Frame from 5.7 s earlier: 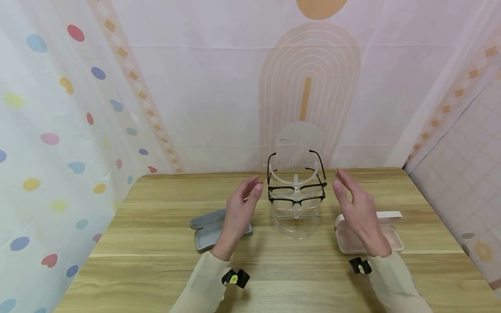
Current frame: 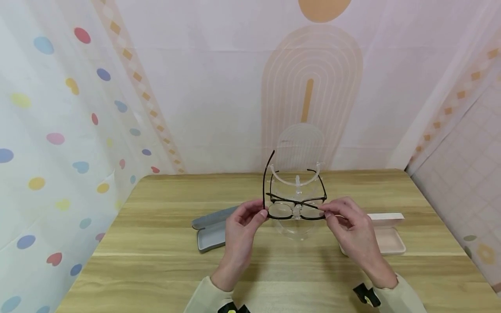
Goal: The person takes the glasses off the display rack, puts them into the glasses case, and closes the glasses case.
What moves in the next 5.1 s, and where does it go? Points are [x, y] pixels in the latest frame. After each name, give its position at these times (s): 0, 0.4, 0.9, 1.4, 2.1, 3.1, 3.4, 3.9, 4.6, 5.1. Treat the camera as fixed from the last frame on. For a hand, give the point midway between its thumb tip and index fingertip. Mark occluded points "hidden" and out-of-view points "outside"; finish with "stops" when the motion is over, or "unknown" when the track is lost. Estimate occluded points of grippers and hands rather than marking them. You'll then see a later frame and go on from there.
black full-rim glasses: [297, 212] [297, 212] [297, 213] [296, 214] [297, 215] [297, 216] [296, 216] [294, 218] [283, 219] [269, 221]
left hand: [254, 206] [254, 207] [255, 207] [256, 208] [259, 213] [261, 216] [260, 218] [257, 220] [247, 221] [232, 227]
right hand: [311, 211] [311, 212] [310, 213] [311, 213] [311, 214] [311, 214] [311, 214] [307, 215] [294, 218] [282, 221]

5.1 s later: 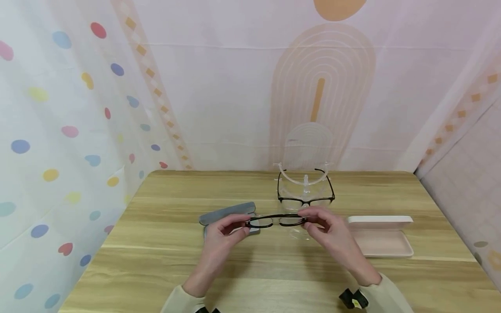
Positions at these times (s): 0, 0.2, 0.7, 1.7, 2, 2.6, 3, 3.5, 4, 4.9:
black full-rim glasses: [276, 219] [271, 220] [259, 222] [236, 225] [233, 227] stops
left hand: [239, 223] [234, 225] [221, 226] [200, 227] [197, 228] [192, 229] [193, 227] [195, 226] stops
right hand: [289, 219] [283, 220] [270, 222] [249, 218] [245, 216] [241, 216] [240, 215] [241, 214] [243, 216] [241, 218]

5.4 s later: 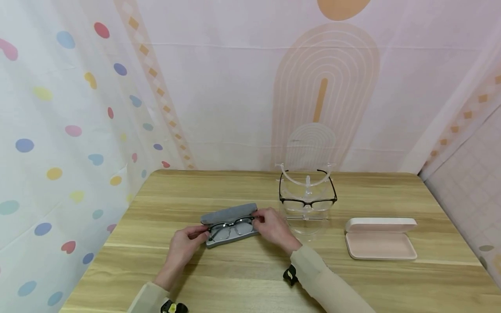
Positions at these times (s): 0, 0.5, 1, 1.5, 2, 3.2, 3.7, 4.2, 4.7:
left hand: [198, 229] [185, 227] [176, 217] [183, 209] [193, 210] [199, 217] [200, 222] [201, 226] [201, 228]
right hand: [242, 220] [243, 220] [235, 216] [235, 207] [237, 201] [236, 210] [237, 216] [238, 221] [239, 223]

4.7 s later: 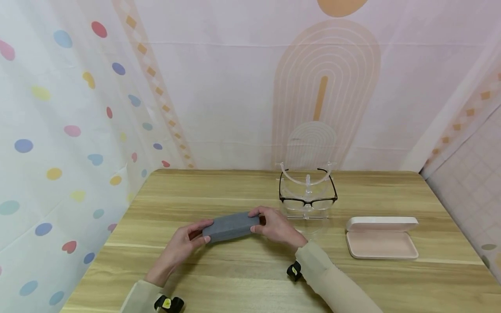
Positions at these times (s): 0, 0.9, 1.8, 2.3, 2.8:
left hand: [201, 228] [196, 226] [206, 220] [223, 219] [237, 212]
right hand: [238, 222] [237, 222] [251, 227] [271, 227] [294, 218]

